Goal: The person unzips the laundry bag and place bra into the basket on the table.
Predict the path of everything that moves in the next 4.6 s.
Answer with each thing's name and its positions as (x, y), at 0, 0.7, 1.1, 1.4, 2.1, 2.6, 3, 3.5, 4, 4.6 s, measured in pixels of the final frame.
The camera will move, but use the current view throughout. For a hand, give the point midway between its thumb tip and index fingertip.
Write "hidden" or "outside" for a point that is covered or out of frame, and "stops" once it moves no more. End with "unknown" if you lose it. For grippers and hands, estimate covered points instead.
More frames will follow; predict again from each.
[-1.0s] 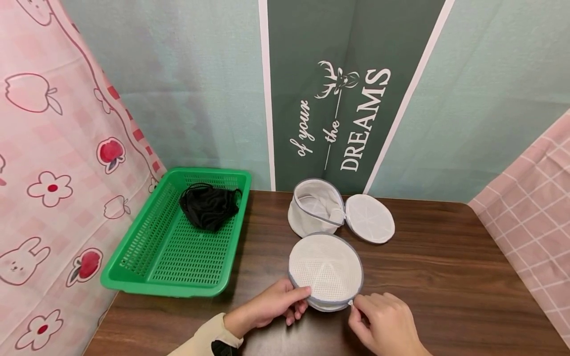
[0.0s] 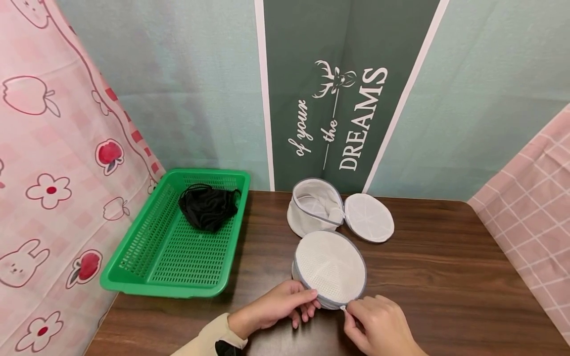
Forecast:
left hand: (325, 308) (329, 315) (328, 312) (327, 312) (327, 312) (325, 310) (323, 309) (318, 307) (315, 305) (312, 304)
right hand: (362, 323) (345, 323) (343, 324) (343, 324) (345, 322) (351, 320) (357, 319) (366, 315) (375, 310) (382, 302)

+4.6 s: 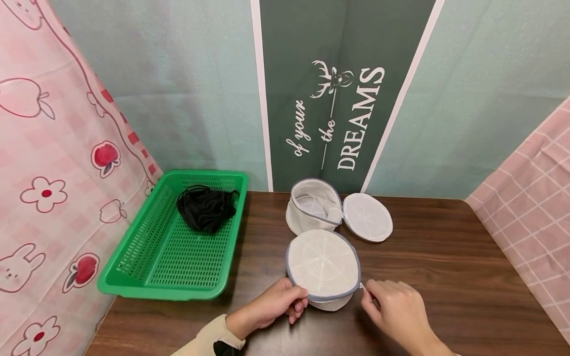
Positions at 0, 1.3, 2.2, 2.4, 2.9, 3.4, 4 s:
round white mesh laundry bag: (323, 270) (328, 270) (332, 269) stops
left hand: (312, 305) (316, 302) (322, 309) stops
right hand: (382, 301) (380, 309) (365, 319) (358, 320) (347, 321) stops

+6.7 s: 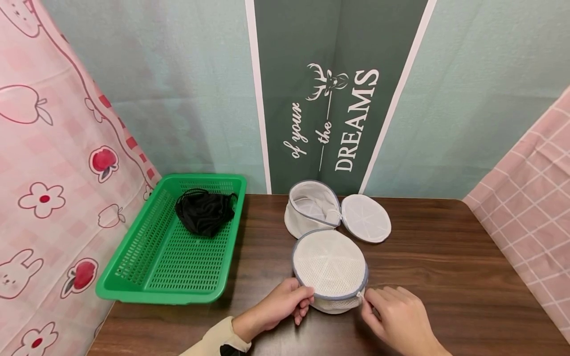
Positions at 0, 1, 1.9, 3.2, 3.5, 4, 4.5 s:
right hand: (381, 310) (354, 319) (349, 320) (371, 317) (376, 315) (383, 310) (381, 310)

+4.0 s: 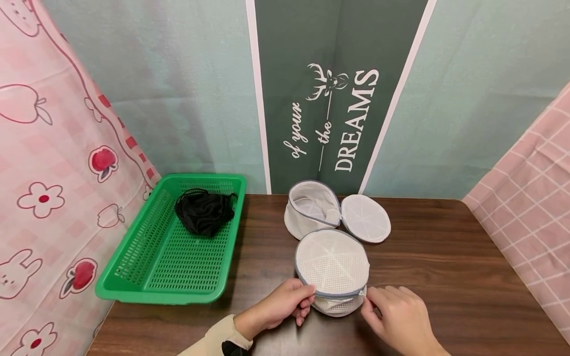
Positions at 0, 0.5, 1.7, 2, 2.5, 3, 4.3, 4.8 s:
left hand: (319, 301) (319, 299) (330, 309) (334, 310) (338, 312) (336, 308) (334, 308) (325, 300)
right hand: (383, 310) (381, 310) (367, 317) (365, 320) (361, 320) (359, 320) (373, 310) (385, 312)

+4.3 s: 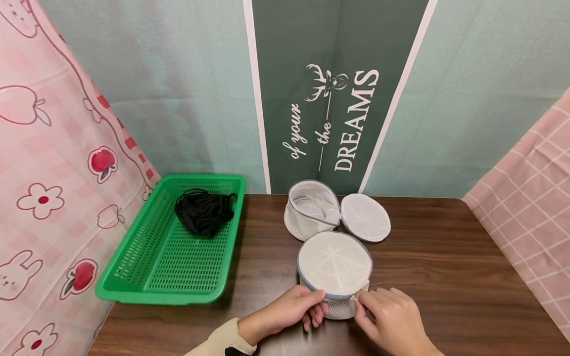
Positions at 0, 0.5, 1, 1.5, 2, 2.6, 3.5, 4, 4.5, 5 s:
left hand: (333, 309) (324, 300) (310, 274) (316, 282) (315, 290) stops
right hand: (373, 311) (384, 313) (383, 317) (380, 319) (383, 314) (367, 302) (342, 303) (340, 304) (341, 300) (348, 298)

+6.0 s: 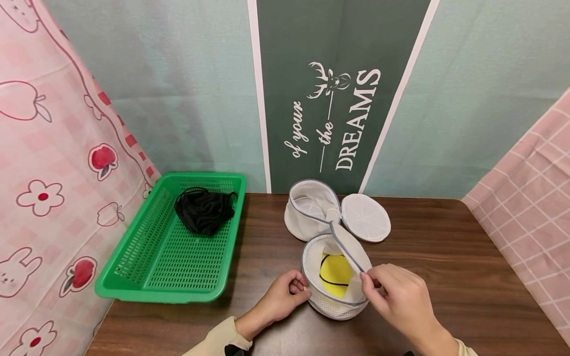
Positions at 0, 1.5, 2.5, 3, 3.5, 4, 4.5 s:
right hand: (375, 283) (426, 281) (444, 292) (449, 300) unknown

